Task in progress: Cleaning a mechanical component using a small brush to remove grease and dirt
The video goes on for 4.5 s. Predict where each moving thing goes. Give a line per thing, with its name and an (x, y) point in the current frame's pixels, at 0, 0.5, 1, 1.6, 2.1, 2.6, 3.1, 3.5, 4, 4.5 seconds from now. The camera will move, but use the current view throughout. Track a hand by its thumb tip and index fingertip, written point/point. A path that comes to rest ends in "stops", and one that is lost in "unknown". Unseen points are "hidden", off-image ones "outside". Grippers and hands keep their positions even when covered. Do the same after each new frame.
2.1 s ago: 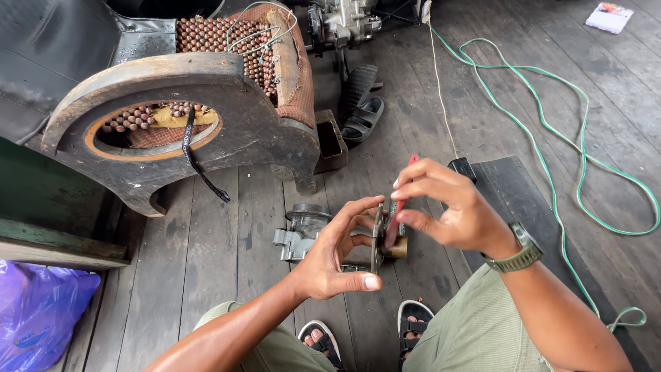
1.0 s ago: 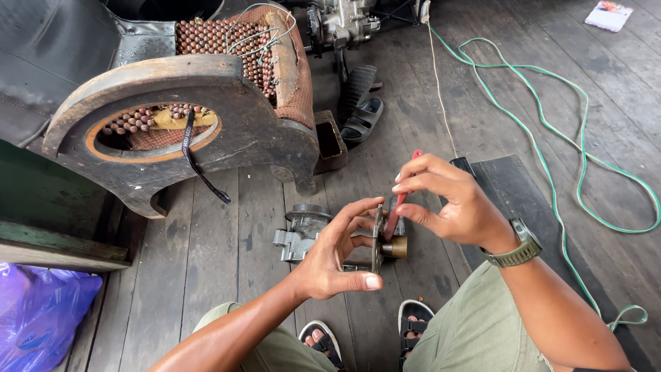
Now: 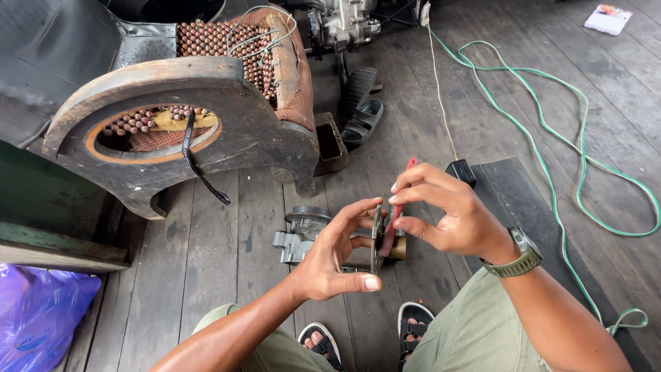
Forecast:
small red wire brush: (398, 209) (402, 203) (400, 201) (401, 197) (397, 207) (398, 207) (401, 200) (401, 203) (402, 197) (406, 192)
left hand: (380, 289)/(378, 203) (380, 290)/(378, 204) (383, 290)/(380, 203) (381, 291)/(377, 202) (383, 290)/(377, 200) (382, 287)/(375, 199) (381, 283)/(373, 197) (381, 285)/(376, 198) (358, 261)/(375, 197) (355, 256)/(376, 198)
right hand: (395, 221)/(394, 205) (400, 215)/(398, 198) (398, 212)/(395, 195) (400, 209)/(399, 191) (394, 223)/(391, 204) (396, 222)/(392, 205) (397, 214)/(397, 195) (397, 221)/(396, 199) (395, 210)/(397, 190) (401, 199)/(403, 183)

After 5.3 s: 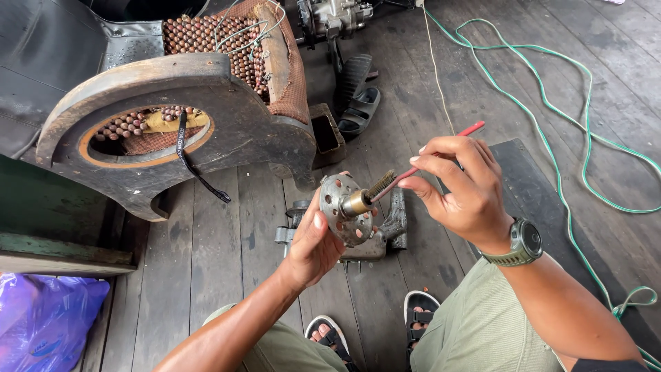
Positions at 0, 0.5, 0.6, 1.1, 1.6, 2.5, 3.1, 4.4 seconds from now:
perforated metal disc with brass hub: (347, 208) (343, 202) (342, 201) (337, 200) (345, 201) (344, 204) (349, 210) (327, 199)
small red wire brush: (418, 167) (420, 166) (419, 169) (390, 195) (385, 200) (377, 198) (383, 201) (406, 188)
left hand: (317, 214)/(346, 175) (325, 210)/(334, 171) (332, 211)/(332, 167) (330, 208)/(330, 171) (360, 235)/(331, 168) (365, 239)/(317, 167) (364, 246)/(325, 168) (333, 224)/(313, 162)
right hand: (400, 176)/(411, 160) (414, 166)/(406, 165) (416, 167)/(407, 170) (413, 189)/(399, 190) (397, 194)/(392, 194) (380, 197)/(377, 189) (390, 198)/(385, 197) (410, 187)/(407, 188)

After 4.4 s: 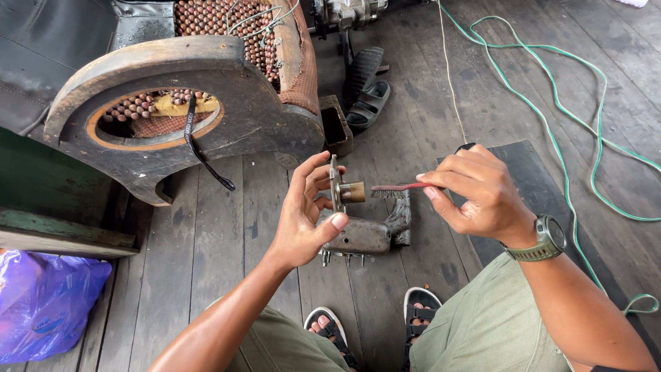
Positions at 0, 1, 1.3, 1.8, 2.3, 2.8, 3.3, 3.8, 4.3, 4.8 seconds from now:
perforated metal disc with brass hub: (340, 192) (362, 210) (363, 209) (336, 196) (354, 212) (363, 217) (348, 211) (353, 214) (370, 223) (352, 215)
small red wire brush: (421, 185) (399, 203) (395, 202) (423, 178) (409, 199) (401, 207) (421, 196) (404, 205) (398, 217) (427, 191)
left hand: (346, 218)/(326, 154) (373, 247)/(343, 163) (379, 249)/(345, 162) (352, 229)/(326, 154) (373, 254)/(346, 165) (382, 259)/(355, 173) (366, 252)/(336, 166) (372, 253)/(346, 171) (384, 265)/(367, 183) (372, 255)/(345, 171)
right hand: (425, 183)/(423, 185) (405, 201)/(400, 199) (400, 201)/(396, 198) (431, 176)/(429, 175) (414, 199)/(405, 196) (408, 206)/(393, 201) (427, 195)/(417, 191) (415, 204)/(404, 204) (406, 213)/(398, 217) (435, 193)/(428, 191)

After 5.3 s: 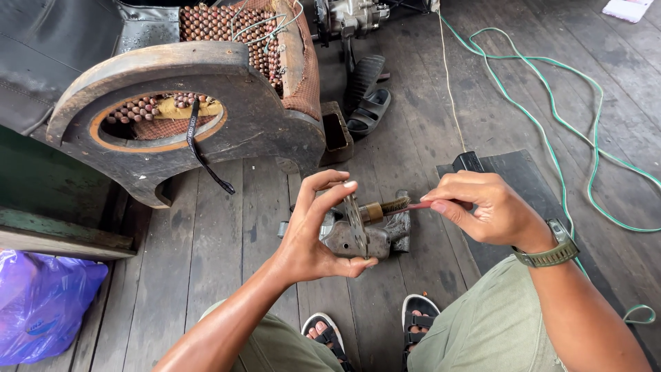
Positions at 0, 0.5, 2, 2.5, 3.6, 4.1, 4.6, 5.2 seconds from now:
perforated metal disc with brass hub: (357, 218) (365, 225) (366, 211) (369, 214) (349, 209) (362, 218) (371, 224) (362, 218)
small red wire brush: (423, 205) (407, 217) (406, 208) (409, 211) (450, 188) (421, 210) (410, 220) (410, 214)
left hand: (377, 256)/(353, 179) (375, 260)/(372, 201) (383, 257)/(356, 174) (384, 261)/(358, 178) (362, 249)/(336, 176) (373, 254)/(353, 187) (380, 262)/(369, 194) (368, 241)/(355, 182)
right hand: (435, 202)/(425, 206) (418, 212)/(410, 216) (414, 203)/(410, 207) (417, 208)/(413, 211) (457, 191)/(455, 189) (431, 206)/(427, 213) (415, 216)/(414, 218) (411, 216)/(415, 211)

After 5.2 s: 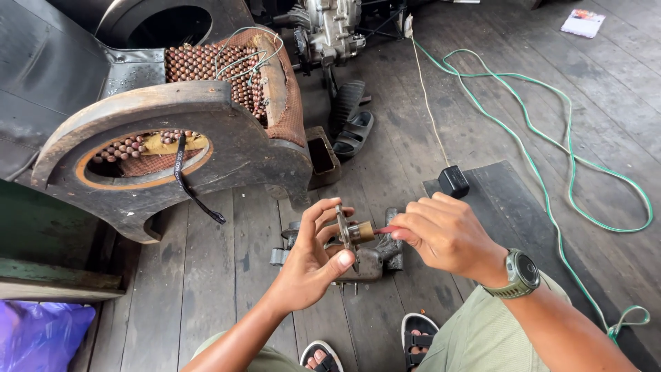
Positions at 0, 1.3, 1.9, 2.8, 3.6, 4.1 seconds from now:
perforated metal disc with brass hub: (347, 236) (337, 234) (348, 241) (351, 234) (325, 227) (349, 240)
small red wire brush: (391, 229) (410, 223) (404, 230) (395, 229) (416, 212) (393, 234)
left hand: (353, 258)/(338, 202) (351, 276)/(328, 197) (362, 288)/(341, 202) (367, 271)/(344, 195) (339, 269)/(307, 188) (362, 285)/(339, 200)
right hand: (393, 231)/(396, 226) (417, 225)/(417, 224) (410, 232)/(411, 232) (406, 230)/(405, 229) (426, 215)/(424, 216) (402, 237)/(400, 235)

